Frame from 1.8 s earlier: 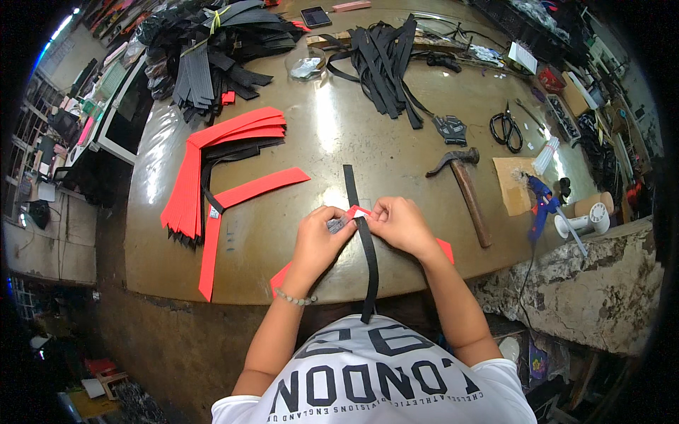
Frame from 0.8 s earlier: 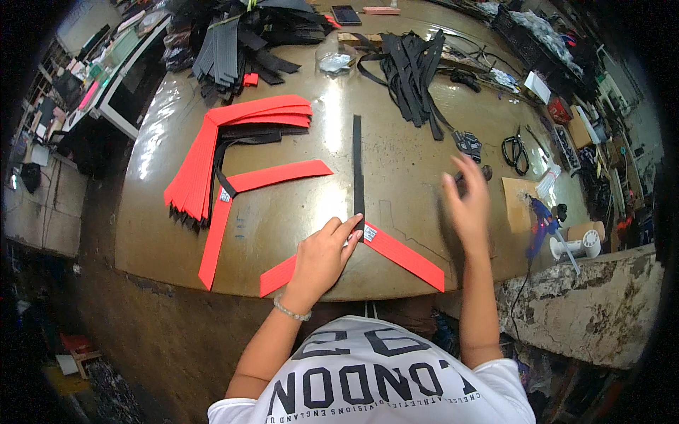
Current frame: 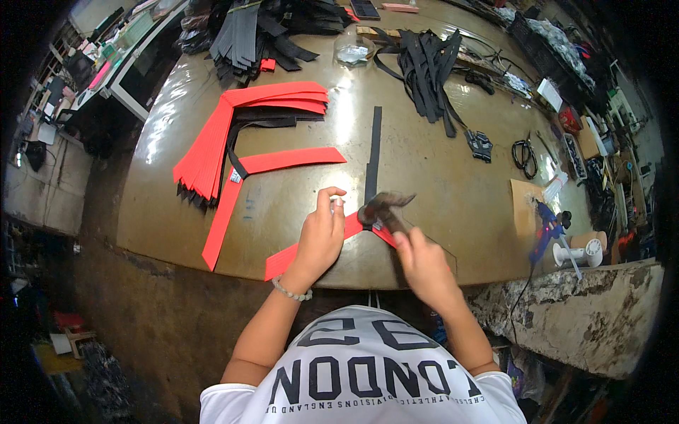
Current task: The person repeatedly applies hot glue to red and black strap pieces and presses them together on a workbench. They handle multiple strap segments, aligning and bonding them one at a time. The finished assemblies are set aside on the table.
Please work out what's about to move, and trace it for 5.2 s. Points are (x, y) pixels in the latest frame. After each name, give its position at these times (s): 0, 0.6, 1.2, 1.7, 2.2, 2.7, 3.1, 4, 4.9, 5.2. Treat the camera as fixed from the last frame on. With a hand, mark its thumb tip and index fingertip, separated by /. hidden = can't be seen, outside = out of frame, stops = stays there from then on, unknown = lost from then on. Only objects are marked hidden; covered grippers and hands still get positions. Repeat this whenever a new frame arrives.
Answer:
red V-shaped strap: (355, 224) (380, 220) (356, 155) (249, 170) stops
black webbing strip: (372, 170) (372, 170) (374, 134) (230, 159) stops
claw hammer: (394, 223) (499, 207) (495, 206) (496, 209) (500, 214) stops
black webbing strip: hidden hidden hidden hidden (449, 95) (397, 173) (387, 185) (377, 192) stops
blue hot glue gun: (548, 224) (548, 224) (548, 224) (548, 224) (548, 224) (548, 224) (548, 224) (548, 224) (427, 204) (421, 186)
bunch of white labels: (335, 205) (345, 227) (325, 156) (228, 196) (238, 217) (345, 227) (351, 252) (359, 293) stops
left hand: (348, 205)/(341, 197) (359, 228)/(351, 212) (326, 169)/(323, 155) (237, 188)/(223, 174) (253, 196)/(252, 191) (370, 232)/(365, 233) (373, 255)/(366, 254) (371, 294)/(375, 276) stops
right hand: (397, 239)/(408, 243) (496, 218)/(506, 220) (494, 215)/(504, 214) (497, 215)/(508, 213) (454, 109)/(457, 108) (382, 224)/(372, 240) (374, 224)/(375, 243) (514, 216)/(521, 220) (420, 216)/(434, 194) (415, 199)/(430, 178)

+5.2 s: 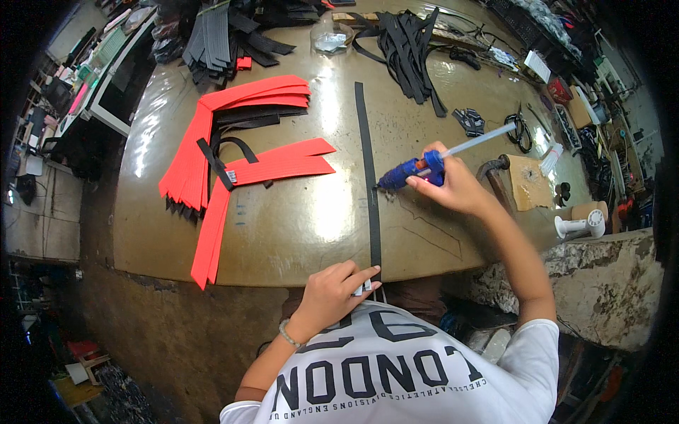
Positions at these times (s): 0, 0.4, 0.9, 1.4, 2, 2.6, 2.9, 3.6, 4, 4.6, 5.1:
blue hot glue gun: (416, 172) (504, 152) (550, 196) (550, 196) (550, 196) (550, 196) (550, 196) (426, 169) (422, 186) (553, 195) (554, 200)
red V-shaped strap: hidden hidden (207, 107) (423, 83) (370, 192) stops
bunch of white labels: (363, 287) (341, 285) (199, 118) (299, 167) (343, 199) (357, 207) (358, 209) (354, 204) (352, 205) (349, 207) (347, 207)
left hand: (375, 287)/(376, 269) (360, 281)/(357, 266) (213, 113)/(194, 110) (347, 136)/(349, 93) (360, 198)/(352, 187) (359, 212)/(370, 193) (357, 213)/(369, 192) (361, 203)/(357, 192) (361, 202)/(357, 192) (355, 206)/(355, 193) (354, 206)/(357, 191)
right hand: (411, 185)/(424, 162) (495, 170)/(503, 164) (535, 244)/(530, 254) (546, 252)/(565, 212) (382, 196)/(385, 186) (382, 202)/(387, 195) (521, 212)/(531, 224) (417, 186)/(434, 160) (413, 202)/(430, 173) (548, 203)/(550, 212) (468, 136)/(469, 129)

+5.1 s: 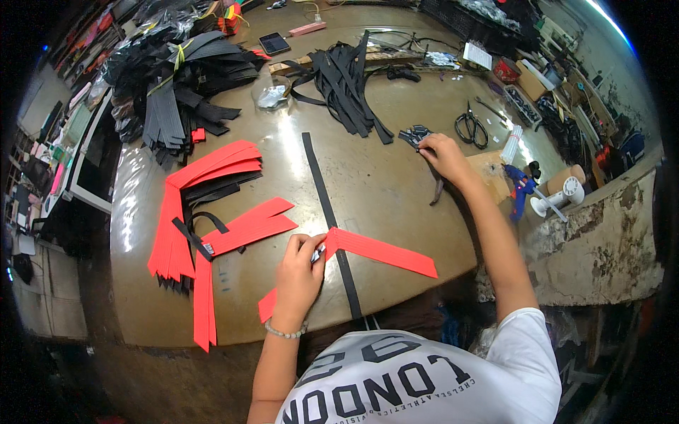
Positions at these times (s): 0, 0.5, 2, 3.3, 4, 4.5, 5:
bunch of white labels: (317, 253) (318, 252) (338, 311) (326, 266) (321, 263) (320, 259) (319, 256)
small black tag: hidden (432, 127) (337, 242) stops
left hand: (323, 251)/(323, 237) (323, 252)/(322, 237) (356, 319)/(347, 298) (337, 269)/(333, 256) (330, 265)/(328, 256) (331, 261)/(325, 254) (330, 258)/(323, 249)
right hand: (422, 152)/(421, 144) (430, 133)/(430, 125) (341, 241)/(339, 235) stops

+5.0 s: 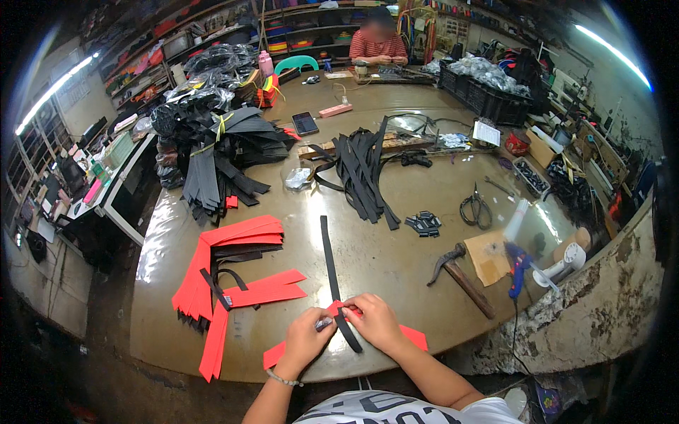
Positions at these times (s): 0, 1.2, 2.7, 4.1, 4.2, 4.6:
black webbing strip: (336, 296) (333, 295) (329, 279) (351, 286) (351, 296) (351, 294)
red V-shaped strap: (336, 310) (337, 305) (347, 310) (343, 312) (344, 317) (360, 331)
bunch of white labels: (324, 322) (327, 315) (335, 320) (347, 351) (348, 353) (332, 329)
left hand: (333, 325)/(328, 317) (341, 314)/(330, 313) (337, 319)/(333, 300) (354, 333)/(357, 336) (357, 340)/(354, 338) (344, 326)/(334, 326)
right hand: (345, 311)/(347, 306) (348, 308)/(349, 303) (430, 284)/(442, 272) (349, 310)/(344, 314) (342, 316)/(345, 321) (346, 310)/(339, 304)

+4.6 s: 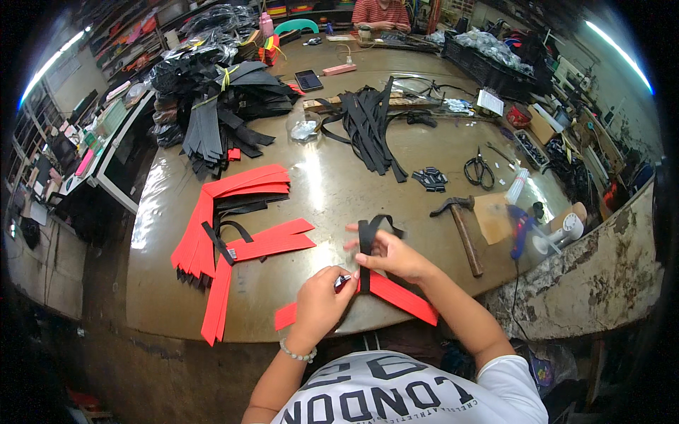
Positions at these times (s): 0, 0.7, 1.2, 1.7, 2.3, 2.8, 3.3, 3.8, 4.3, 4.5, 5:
black webbing strip: (367, 238) (340, 270) (352, 279) stops
blue hot glue gun: (521, 225) (521, 225) (521, 225) (521, 225) (525, 217) (391, 239) (385, 254) (508, 216) (517, 231) stops
red V-shaped strap: (371, 282) (336, 266) (351, 263) stops
bunch of white labels: (342, 281) (328, 267) (338, 267) (327, 265) (328, 287) (335, 284) (335, 283) (299, 288) (338, 283) (338, 288) (330, 310)
white printed label: hidden hidden hidden hidden hidden hidden hidden hidden hidden (343, 271) (349, 288)
left hand: (354, 277)/(343, 278) (335, 270)/(330, 256) (338, 270)/(341, 258) (331, 271)/(325, 250) (332, 285)/(334, 267) (340, 280)/(340, 268) (340, 278)/(340, 267) (313, 274)/(310, 255) (338, 266)/(336, 243) (331, 268)/(330, 246) (326, 272)/(333, 262)
right hand: (357, 260)/(349, 254) (348, 274)/(347, 267) (362, 306)/(359, 300) outside/(440, 423) (514, 215)/(522, 218) (384, 252)/(395, 240) (380, 268)/(391, 251) (497, 215)/(497, 223) (357, 286)/(351, 280) (347, 284)/(340, 282) (366, 291)/(362, 281)

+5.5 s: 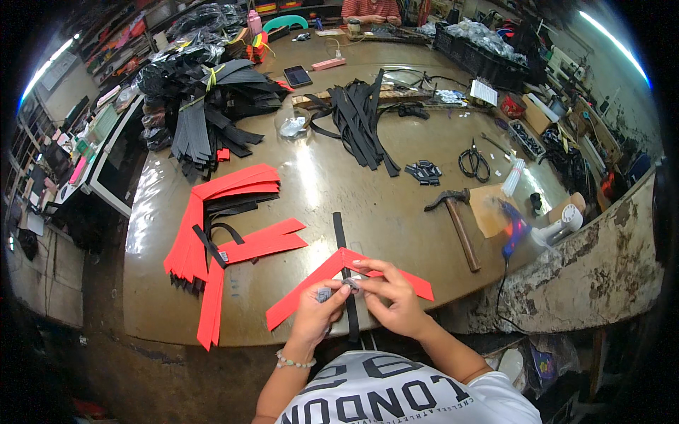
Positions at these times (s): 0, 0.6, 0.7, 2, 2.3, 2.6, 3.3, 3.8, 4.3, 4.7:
claw hammer: (457, 224) (457, 224) (457, 224) (457, 224) (457, 224) (457, 224) (457, 224) (457, 224) (445, 217) (367, 269)
black webbing strip: (347, 276) (347, 276) (347, 276) (347, 276) (347, 276) (347, 276) (357, 264) (336, 223) stops
bunch of white labels: (324, 294) (319, 288) (320, 289) (323, 268) (323, 268) (327, 268) hidden hidden (319, 274) hidden
white printed label: (352, 284) (358, 274) (357, 276) (340, 260) (341, 261) (343, 258) (340, 261) stops
left hand: (345, 287)/(347, 285) (349, 280)/(348, 270) (349, 280)/(348, 270) (336, 263)/(328, 266) (337, 263)/(327, 262) (337, 264)/(331, 262) (339, 264)/(334, 261) (345, 265)/(341, 250) (328, 269)/(323, 255) (328, 276)/(323, 267)
right hand: (360, 293)/(355, 278) (363, 281)/(357, 271) (363, 281)/(357, 271) (344, 258)/(350, 257) (345, 259)/(352, 258) (360, 277)/(373, 267) (344, 249)/(344, 242) (341, 213)/(347, 205) (437, 227)/(441, 235) (370, 274)/(382, 270)

